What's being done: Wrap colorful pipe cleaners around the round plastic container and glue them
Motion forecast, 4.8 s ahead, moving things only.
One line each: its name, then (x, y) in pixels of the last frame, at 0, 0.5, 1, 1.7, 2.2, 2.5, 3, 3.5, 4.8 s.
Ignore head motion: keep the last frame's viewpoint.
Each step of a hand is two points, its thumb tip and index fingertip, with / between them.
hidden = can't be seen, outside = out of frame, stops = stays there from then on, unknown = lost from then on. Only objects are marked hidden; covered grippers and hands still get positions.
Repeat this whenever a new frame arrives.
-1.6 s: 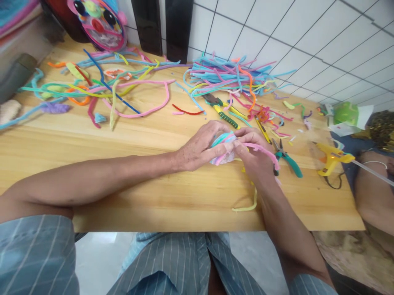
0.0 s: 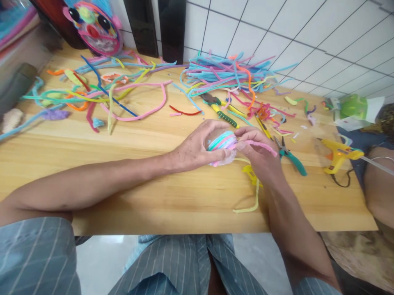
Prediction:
pink pipe cleaner: (256, 144) (253, 148) (250, 145) (247, 145) (245, 149) (244, 147) (243, 148) (236, 148) hidden
left hand: (229, 155)/(230, 130) (228, 156)/(230, 136) (227, 156)/(229, 135) (229, 157)/(230, 134) (230, 160)/(228, 139) (226, 162)/(233, 140) (233, 158)/(234, 136) (229, 159)/(228, 138) (229, 159)/(230, 138)

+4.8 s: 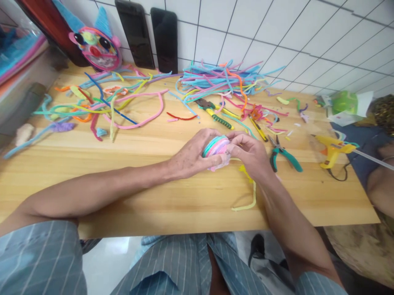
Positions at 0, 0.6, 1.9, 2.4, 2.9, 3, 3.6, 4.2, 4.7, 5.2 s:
round plastic container wrapped in pipe cleaners: (217, 152) (216, 152) (217, 149) (215, 142) (216, 148) (216, 147) (222, 140) (218, 134) (221, 149) (220, 150)
pink pipe cleaner: hidden hidden hidden hidden hidden hidden (249, 128) (243, 119) (248, 145) (249, 149)
left hand: (224, 159)/(224, 140) (222, 157)/(222, 140) (222, 152)/(220, 135) (219, 131)/(212, 127) (222, 127)/(214, 135) (224, 125)/(219, 138) (215, 116)/(221, 126) (227, 151)/(218, 119) (226, 166)/(227, 142) (231, 168)/(230, 141)
right hand: (222, 147)/(230, 150) (222, 149)/(227, 151) (220, 145)/(225, 135) (220, 150)/(227, 132) (220, 150)/(223, 133) (228, 147)/(227, 130) (212, 155)/(229, 124) (228, 149)/(234, 124) (224, 151)/(232, 148) (226, 151)/(233, 150)

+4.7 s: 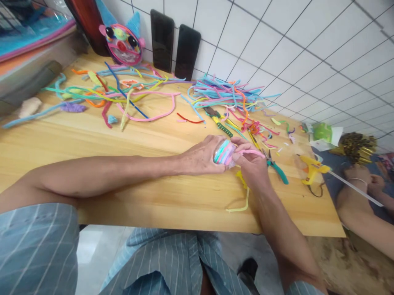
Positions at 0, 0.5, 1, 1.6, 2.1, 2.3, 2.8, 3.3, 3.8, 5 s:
pink pipe cleaner: (250, 152) (250, 156) (251, 157) (253, 159) (249, 164) (250, 161) (247, 143) (248, 146) stops
yellow hot glue gun: (314, 166) (314, 166) (314, 166) (314, 166) (314, 166) (315, 165) (297, 167) (256, 172) (255, 173) (253, 175)
left hand: (228, 168)/(230, 147) (233, 170)/(234, 147) (234, 170)/(236, 147) (226, 165)/(229, 143) (225, 173)/(229, 145) (226, 173)/(230, 144) (225, 157)/(221, 135) (225, 162)/(227, 139) (226, 164)/(228, 138) (221, 161)/(229, 137)
right hand: (228, 155)/(235, 154) (230, 155)/(235, 156) (231, 156)/(234, 156) (278, 161)/(276, 158) (301, 165)/(308, 173) (300, 161)/(310, 171) (273, 170)/(278, 169) (251, 171)/(245, 165) (254, 172)/(246, 163) (253, 176)/(246, 166)

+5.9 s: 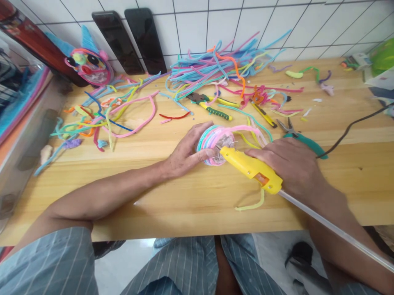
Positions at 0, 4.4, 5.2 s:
pink pipe cleaner: (244, 129) (242, 137) (239, 133)
yellow hot glue gun: (251, 168) hidden (271, 167)
left hand: (212, 155)/(216, 123) (221, 168)/(219, 128) (219, 164)/(220, 127)

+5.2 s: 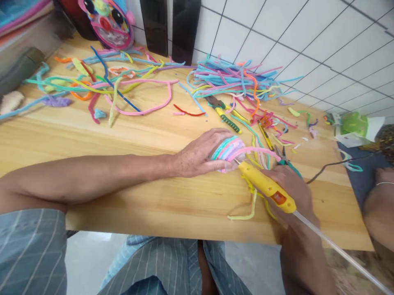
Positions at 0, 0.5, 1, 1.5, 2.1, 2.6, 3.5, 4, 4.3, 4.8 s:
pink pipe cleaner: (257, 150) (261, 151) (257, 151) (245, 156) (245, 151) (247, 148) (251, 148) stops
left hand: (229, 172)/(240, 138) (228, 174)/(239, 137) (227, 170)/(246, 146) (229, 164)/(228, 155) (229, 166)/(228, 154) (229, 167)/(227, 154) (230, 166)/(228, 155) stops
right hand: (260, 181)/(249, 176) (264, 180)/(254, 175) (263, 180)/(256, 177) (260, 179)/(256, 175) (256, 180)/(253, 177) (260, 177)/(259, 178) (260, 179)/(260, 181) (258, 179)/(262, 182) (258, 180)/(262, 183) (259, 180)/(259, 182)

